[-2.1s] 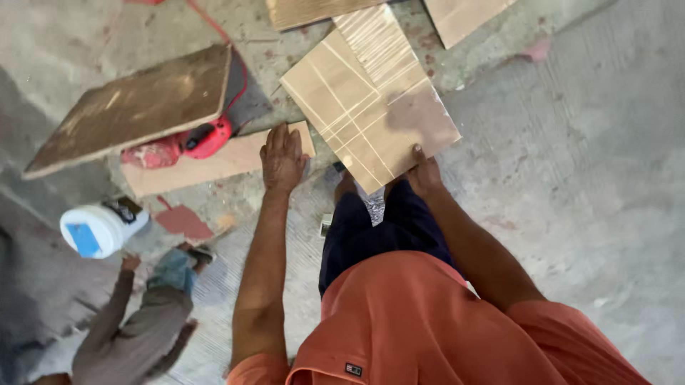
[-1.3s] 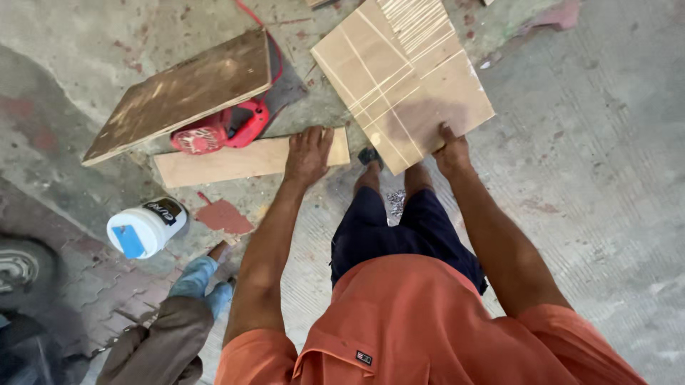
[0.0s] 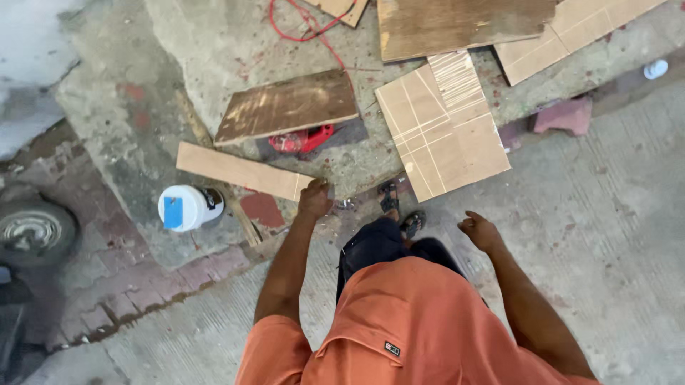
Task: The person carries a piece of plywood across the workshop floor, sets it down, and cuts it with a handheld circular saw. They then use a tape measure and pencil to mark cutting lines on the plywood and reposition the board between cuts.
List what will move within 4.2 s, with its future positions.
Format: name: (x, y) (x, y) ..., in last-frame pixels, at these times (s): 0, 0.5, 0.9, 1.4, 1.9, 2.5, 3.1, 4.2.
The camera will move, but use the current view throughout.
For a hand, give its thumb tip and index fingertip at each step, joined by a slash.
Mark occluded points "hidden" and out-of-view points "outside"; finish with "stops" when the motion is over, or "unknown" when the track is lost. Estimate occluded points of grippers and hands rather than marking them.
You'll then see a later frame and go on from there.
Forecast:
red circular saw with wooden base plate: (298, 128) (298, 128) (283, 131) (278, 109) (256, 133) (251, 141) (248, 136) (247, 135)
left hand: (334, 197)/(332, 177) (296, 173)/(294, 189) (331, 115)/(333, 102) (240, 104)/(227, 103) (207, 149)/(197, 148) (207, 170)/(199, 168) (198, 159)/(191, 158) (200, 161)/(182, 157)
right hand: (454, 221)/(463, 206) (445, 249)/(451, 231) (396, 226)/(398, 204) (362, 178)/(367, 163) (300, 110)/(299, 98) (258, 108)/(273, 105) (258, 98)/(265, 92) (247, 99)/(255, 91)

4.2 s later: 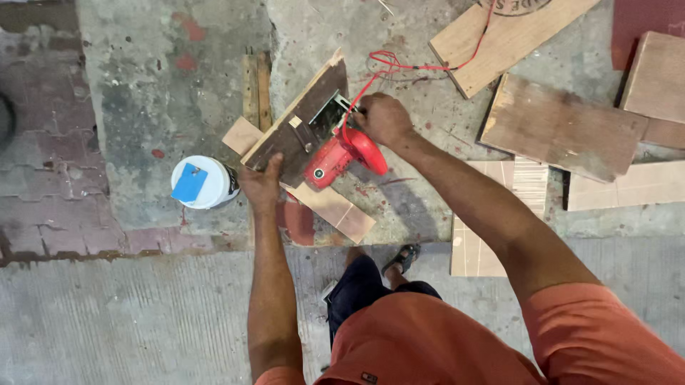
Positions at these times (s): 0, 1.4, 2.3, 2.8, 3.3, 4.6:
red circular saw with wooden base plate: (336, 148) (325, 143) (340, 146) (338, 131) (337, 137) (348, 131)
left hand: (281, 153)/(263, 140) (317, 85)/(313, 83) (341, 104)/(337, 107) (361, 151)/(336, 81) (353, 143)/(328, 72) (362, 133)/(339, 67)
right hand: (356, 116)/(366, 112) (339, 155)/(349, 139) (337, 161)/(347, 147) (334, 155)/(345, 137) (361, 108)/(345, 102) (354, 100)/(353, 92)

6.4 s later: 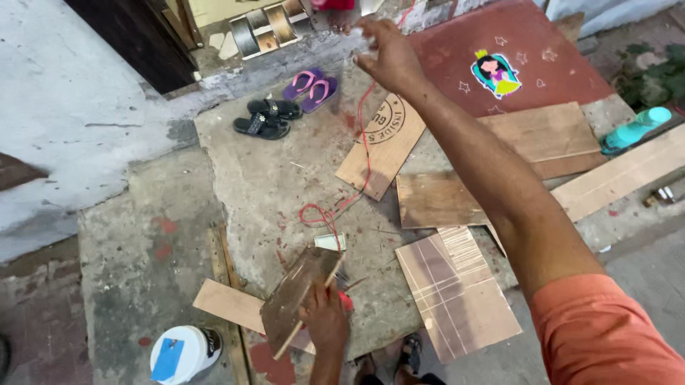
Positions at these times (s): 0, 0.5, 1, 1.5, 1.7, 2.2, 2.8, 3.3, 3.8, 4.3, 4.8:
square plywood board with saw grooves: (458, 294) (458, 294) (458, 294) (454, 300) (447, 299) (437, 295) (428, 289) (435, 296) (440, 297) (444, 299) (451, 302)
red circular saw with wooden base plate: (308, 294) (313, 302) (323, 309) (339, 326) stops
wooden T-square guide: hidden hidden (546, 229) (559, 359) (535, 367) (500, 336) (479, 342) (480, 345) (483, 349) stops
left hand: (342, 303)/(330, 278) (366, 326)/(355, 304) (397, 315)/(387, 283) (422, 264)/(422, 251) (427, 254)/(437, 233) (434, 246)/(432, 237) (384, 325)/(400, 328) (388, 327)/(402, 333) stops

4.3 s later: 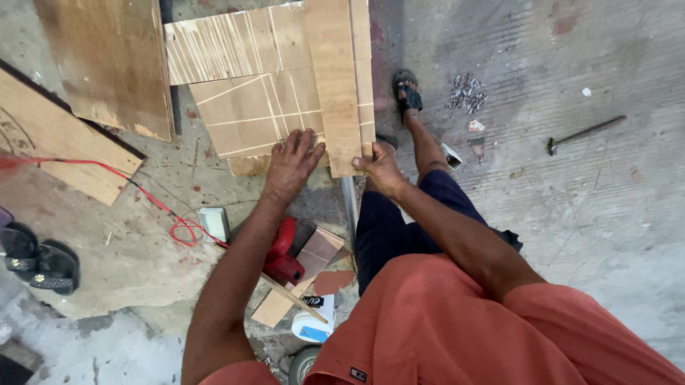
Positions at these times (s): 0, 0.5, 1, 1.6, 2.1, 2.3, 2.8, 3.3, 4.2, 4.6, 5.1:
red circular saw with wooden base plate: (281, 260) (281, 260) (281, 260) (261, 260) (278, 360) (339, 342) (443, 271) (447, 214) (443, 212) (449, 194) (425, 181)
wooden T-square guide: (336, 83) (336, 85) (333, 97) (333, 97) (333, 97) (333, 97) (333, 97) (333, 97) (333, 97) (337, 65) (339, 65)
left hand: (311, 160)/(321, 144) (311, 158)/(322, 142) (294, 185)/(293, 165) (280, 224)/(278, 221) (267, 333)/(230, 331) (327, 298)/(292, 296) (459, 244)/(451, 227) (349, 195)/(342, 182) (318, 136)/(322, 112) (354, 74)/(336, 41) (350, 73)/(335, 43)
right hand: (348, 156)/(349, 142) (347, 153)/(350, 136) (376, 135)/(383, 116) (391, 179)/(389, 162) (384, 242)/(368, 230) (401, 292)/(379, 277) (457, 229)/(453, 199) (475, 198)/(473, 198) (466, 208)/(467, 199) (451, 213)/(454, 193) (415, 214)/(416, 200)

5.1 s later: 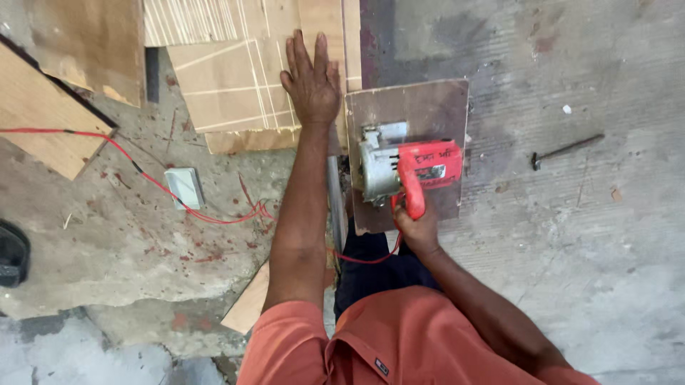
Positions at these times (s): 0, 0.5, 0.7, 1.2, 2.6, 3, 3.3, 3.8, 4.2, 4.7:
red circular saw with wooden base plate: (409, 167) (414, 162) (411, 162) (410, 169) (409, 142) (410, 137) (411, 132) (412, 127) (412, 124) (413, 114)
left hand: (336, 55)/(322, 22) (332, 54)/(317, 21) (331, 54)/(318, 23) (330, 54)/(316, 22) (328, 63)/(316, 32) (328, 62)/(316, 32) (328, 61)/(316, 31) (328, 60)/(316, 31) (330, 64)/(317, 36) (329, 64)/(318, 38)
right hand: (399, 208)/(401, 194) (400, 200)/(405, 181) (397, 201)/(402, 185) (392, 210)/(398, 194) (392, 181)/(399, 168) (394, 176)/(400, 164) (393, 172)/(400, 159) (394, 167)/(402, 156) (397, 164)/(403, 153) (399, 155)/(404, 144)

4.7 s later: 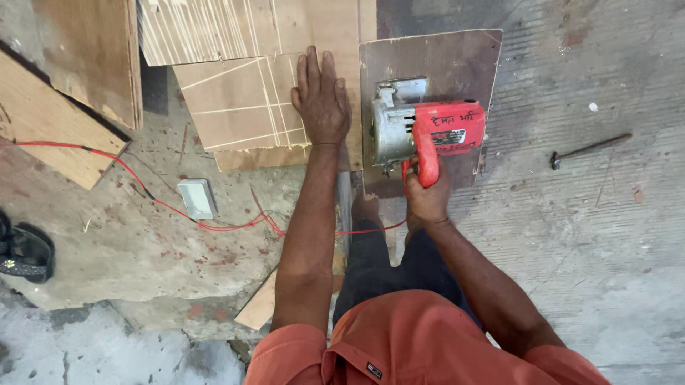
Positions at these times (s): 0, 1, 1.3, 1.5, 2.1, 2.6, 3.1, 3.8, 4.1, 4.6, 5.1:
red circular saw with wooden base plate: (427, 128) (430, 95) (432, 84) (432, 76) (434, 58) (434, 44) (436, 24) (434, 10) (434, 5) (425, 5) (504, 83)
right hand: (410, 170)/(417, 159) (417, 140)/(422, 125) (417, 127)/(423, 114) (418, 119)/(424, 104) (421, 100)/(426, 87) (422, 85)/(428, 71) (424, 64)/(433, 50) (424, 37)/(435, 21) (425, 27)/(436, 6) outside (529, 91)/(537, 75)

